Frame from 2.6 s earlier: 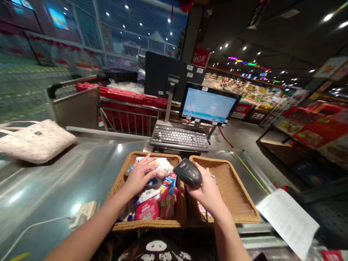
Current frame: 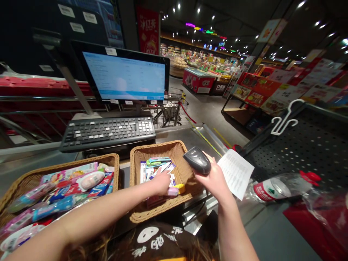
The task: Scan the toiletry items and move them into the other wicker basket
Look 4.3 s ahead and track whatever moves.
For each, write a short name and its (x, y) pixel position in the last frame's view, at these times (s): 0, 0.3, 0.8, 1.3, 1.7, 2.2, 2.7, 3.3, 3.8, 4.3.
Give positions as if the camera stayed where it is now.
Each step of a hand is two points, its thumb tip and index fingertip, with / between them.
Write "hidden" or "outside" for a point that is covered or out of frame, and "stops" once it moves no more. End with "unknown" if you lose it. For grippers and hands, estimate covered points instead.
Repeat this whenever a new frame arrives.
black barcode scanner: (197, 160) (198, 154) (140, 146) (98, 163) (90, 168) (90, 172) (81, 180) (67, 198) (128, 174) (188, 163)
light pink oblong case: (172, 191) (165, 159) (99, 134) (66, 143) (60, 146) (48, 163) (31, 189) (39, 201) (43, 198) (47, 195)
left hand: (170, 193)/(168, 190) (159, 164)/(158, 164) (96, 144)/(102, 144) (63, 154)/(73, 154) (55, 157)/(65, 156) (40, 174)/(50, 174) (16, 200)/(31, 199) (16, 208)/(33, 203) (65, 186)/(74, 177) (157, 185)/(161, 179)
right hand: (197, 172)/(194, 158) (195, 165)/(194, 155) (144, 161)/(135, 140) (107, 181)/(91, 162) (99, 186)/(82, 166) (96, 188)/(83, 171) (87, 196)/(73, 181) (72, 215)/(61, 201) (129, 189)/(128, 169) (184, 175)/(186, 162)

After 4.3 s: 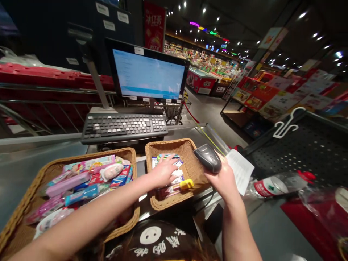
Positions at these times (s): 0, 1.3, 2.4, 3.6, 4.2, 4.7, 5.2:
black barcode scanner: (208, 158) (210, 152) (202, 155) (139, 158) (99, 171) (107, 166) (111, 172)
yellow oblong item: (185, 185) (183, 174) (179, 175) (110, 123) (65, 122) (73, 129) (80, 167)
left hand: (174, 178)/(177, 173) (183, 174)/(184, 171) (180, 173)/(183, 170) (87, 130)/(95, 125) (22, 132)/(37, 125) (37, 140)/(48, 134) (55, 176)/(64, 171)
right hand: (205, 168)/(205, 157) (209, 160)/(208, 151) (202, 166)/(201, 152) (145, 175)/(134, 155) (104, 189)/(89, 169) (111, 186)/(100, 162) (115, 188)/(105, 166)

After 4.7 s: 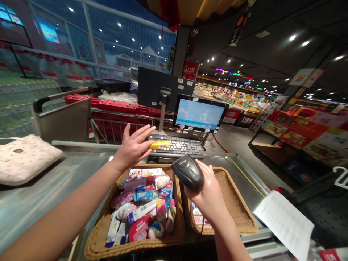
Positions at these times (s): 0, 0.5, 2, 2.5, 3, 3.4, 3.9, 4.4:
black barcode scanner: (188, 172) (185, 177) (246, 188) (254, 183) (253, 183) (246, 181) (233, 184) (215, 182)
yellow oblong item: (159, 144) (149, 171) (145, 188) stops
long white packet with blue ends: hidden hidden hidden (209, 189) (213, 183) (214, 174) (211, 160) (201, 155)
left hand: (151, 148)/(155, 145) (142, 173)/(145, 171) (203, 194)/(204, 190) (206, 194)/(208, 194) (206, 182)/(207, 182) (210, 172)/(206, 175) (198, 156)/(195, 164) (187, 152)/(185, 160)
right hand: (190, 186)/(185, 168) (187, 191)/(182, 172) (245, 198)/(242, 185) (255, 195)/(251, 182) (255, 192)/(250, 179) (248, 192)/(243, 176) (235, 195)/(231, 176) (218, 194)/(211, 174)

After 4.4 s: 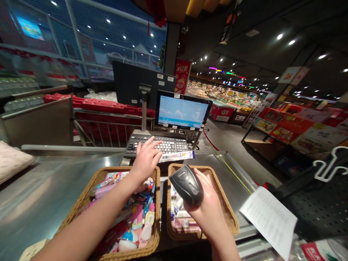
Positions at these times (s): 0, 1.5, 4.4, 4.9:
black barcode scanner: (187, 186) (158, 189) (229, 189) (219, 184)
long white packet with blue ends: (177, 156) (129, 174) (124, 177) (124, 177)
small pink and cream packaged item: hidden hidden (193, 183) (191, 172)
left hand: (161, 153)/(160, 161) (117, 171)/(120, 175) (196, 192)/(197, 195) (181, 167)/(180, 174)
right hand: (190, 199)/(183, 177) (159, 204)/(156, 183) (231, 202)/(227, 184) (218, 193)/(218, 177)

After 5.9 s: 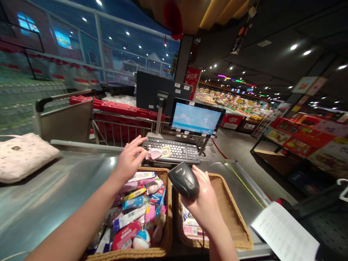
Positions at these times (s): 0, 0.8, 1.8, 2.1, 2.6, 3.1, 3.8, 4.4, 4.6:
black barcode scanner: (184, 181) (179, 184) (182, 190) (209, 191) (240, 196) (248, 194) (248, 193) (247, 193) (243, 191)
small pink and cream packaged item: (159, 152) (151, 156) (134, 218) stops
teal striped flat packet: hidden hidden hidden hidden (202, 191) (202, 191) (203, 197) (208, 193) (209, 186)
left hand: (146, 151)/(147, 157) (139, 155)/(140, 161) (135, 207)/(129, 211) (163, 190)/(161, 188) (200, 194)/(199, 192) (200, 190)/(200, 191) (199, 192)/(198, 191) (201, 191)/(202, 188) (201, 186)/(203, 182)
right hand: (187, 193)/(182, 176) (181, 198)/(176, 182) (183, 203)/(180, 186) (209, 202)/(208, 186) (240, 206)/(238, 191) (249, 206)/(246, 190) (250, 204)/(246, 189) (248, 204)/(245, 188) (244, 201)/(241, 185)

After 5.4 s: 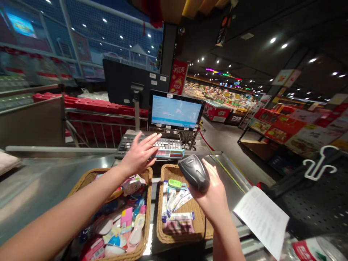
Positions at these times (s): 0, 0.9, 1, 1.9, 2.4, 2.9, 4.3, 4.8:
black barcode scanner: (194, 173) (159, 172) (158, 171) (146, 190) (175, 183) (212, 180) (212, 169) (194, 164)
teal striped flat packet: (170, 154) (144, 150) (143, 152) (122, 222) stops
small lime green item: (175, 183) (175, 183) (175, 183) (175, 183) (175, 183) (175, 183) (183, 173) (170, 155)
left hand: (154, 157)/(159, 151) (126, 155)/(131, 148) (125, 157)/(130, 150) (100, 232)/(110, 217) (148, 197)/(151, 190) (178, 186)/(179, 187) (183, 173)/(182, 172) (164, 158)/(166, 156)
right hand: (194, 184)/(193, 166) (161, 185)/(158, 170) (160, 185)/(157, 170) (147, 204)/(145, 190) (175, 197)/(173, 185) (212, 189)/(211, 186) (211, 179)/(211, 168) (193, 175)/(193, 160)

